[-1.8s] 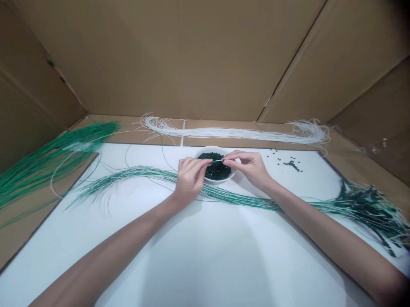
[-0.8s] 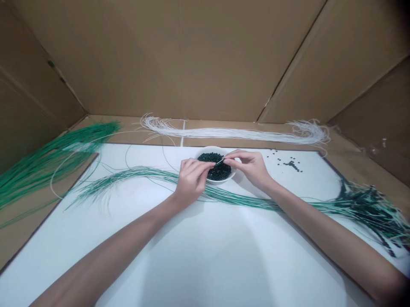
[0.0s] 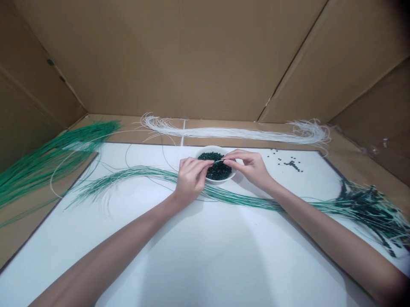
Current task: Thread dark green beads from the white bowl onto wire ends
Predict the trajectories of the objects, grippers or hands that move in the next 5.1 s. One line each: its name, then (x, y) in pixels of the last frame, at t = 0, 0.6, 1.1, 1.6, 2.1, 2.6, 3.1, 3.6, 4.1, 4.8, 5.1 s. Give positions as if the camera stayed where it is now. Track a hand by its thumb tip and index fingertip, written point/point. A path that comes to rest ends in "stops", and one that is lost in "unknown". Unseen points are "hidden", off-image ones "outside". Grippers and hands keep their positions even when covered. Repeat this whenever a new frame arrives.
thin wire with dark green beads: (218, 161) (217, 162) (208, 157) (205, 157) (209, 156) (214, 155) (217, 159) stops
left hand: (208, 167)/(215, 164) (207, 168)/(214, 164) (203, 162)/(209, 158) (200, 162)/(205, 157) (202, 162)/(207, 158) (204, 164)/(209, 159) (206, 167)/(212, 161) (207, 168)/(213, 162) stops
right hand: (227, 162)/(223, 162) (226, 164)/(223, 163) (217, 168)/(214, 169) (222, 162)/(217, 163) (226, 162)/(218, 161) (224, 162)/(218, 159) (227, 160)/(224, 153) (227, 161)/(223, 155) (227, 160)/(222, 158) (226, 159)/(221, 158) (225, 160)/(219, 160)

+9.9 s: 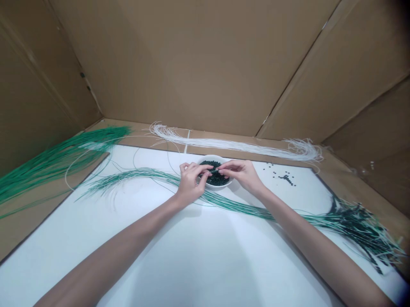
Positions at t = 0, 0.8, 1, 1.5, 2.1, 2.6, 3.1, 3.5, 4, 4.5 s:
thin wire with dark green beads: (215, 169) (216, 170) (220, 167) (227, 168) (227, 171) (225, 173) (223, 172) (218, 171) (224, 160) (223, 160)
left hand: (208, 173)/(213, 169) (209, 173)/(213, 169) (213, 170)/(218, 166) (220, 171)/(227, 159) (219, 174)/(229, 164) (222, 173)/(226, 165) (221, 172)/(223, 162) (214, 158)/(219, 161) (205, 166)/(214, 167) (210, 164)/(213, 167)
right hand: (220, 172)/(219, 170) (220, 173)/(218, 170) (224, 171)/(222, 169) (234, 170)/(232, 168) (234, 172)/(231, 171) (232, 173)/(226, 172) (231, 171)/(226, 174) (235, 165)/(230, 171) (241, 156)/(238, 160) (240, 157)/(239, 161)

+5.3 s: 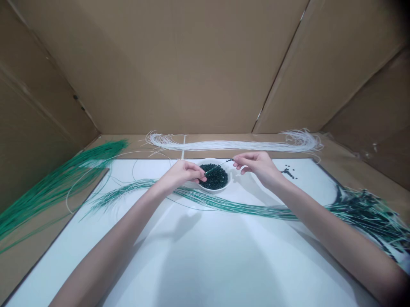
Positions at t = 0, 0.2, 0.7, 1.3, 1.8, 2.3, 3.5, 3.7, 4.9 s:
left hand: (205, 175)/(206, 177) (202, 175)/(203, 178) (205, 174)/(206, 175) (204, 177)/(211, 174) (206, 178)/(213, 175) (207, 177)/(212, 174) (219, 173)/(220, 173) (213, 175)/(212, 178) (220, 175)/(219, 180)
right hand: (233, 159)/(233, 163) (234, 160)/(233, 164) (234, 160)/(233, 164) (232, 161)/(231, 165) (232, 161)/(232, 165) (231, 162)/(231, 165) (217, 168)/(218, 171) (220, 171)/(221, 173) (227, 166)/(224, 168)

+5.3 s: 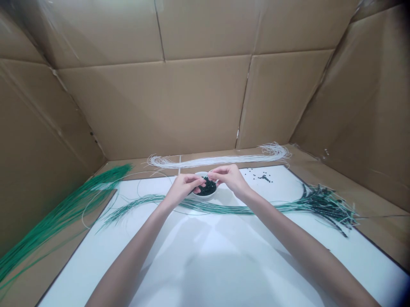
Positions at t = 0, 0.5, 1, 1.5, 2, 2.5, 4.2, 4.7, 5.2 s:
thin wire with dark green beads: (206, 178) (206, 178) (203, 180) (201, 182) (207, 180) (205, 172) (200, 179) (204, 196) (205, 201)
left hand: (205, 180)/(206, 186) (202, 180)/(205, 184) (200, 180)/(203, 184) (202, 179)/(206, 184) (205, 180)/(209, 174) (195, 184)/(193, 189) (170, 180)/(170, 181) unknown
right hand: (209, 174)/(209, 177) (209, 174)/(207, 176) (205, 181)/(200, 179) (207, 183)/(200, 180) (211, 178)/(209, 182) (220, 164)/(220, 167) (231, 182)/(234, 186) (296, 193)/(296, 198) (315, 184)/(306, 183)

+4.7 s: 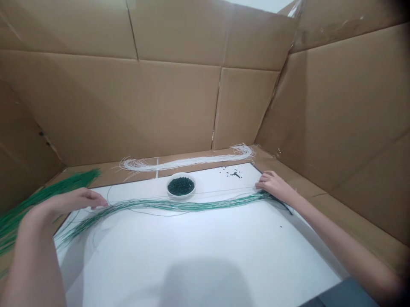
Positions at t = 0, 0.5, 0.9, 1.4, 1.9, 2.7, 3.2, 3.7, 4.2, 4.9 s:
thin wire with dark green beads: (183, 197) (184, 202) (182, 202) (270, 180) (261, 174) (254, 174) (255, 176) (246, 172) (255, 177) (257, 181)
right hand: (259, 186)/(259, 190) (271, 177)/(265, 177) (280, 184)/(275, 182) (276, 183)/(272, 184) (264, 170)/(262, 171) (265, 173)/(263, 171) (267, 175)/(266, 172) (270, 176)/(270, 177) (261, 175)/(257, 171) (264, 173)/(265, 172)

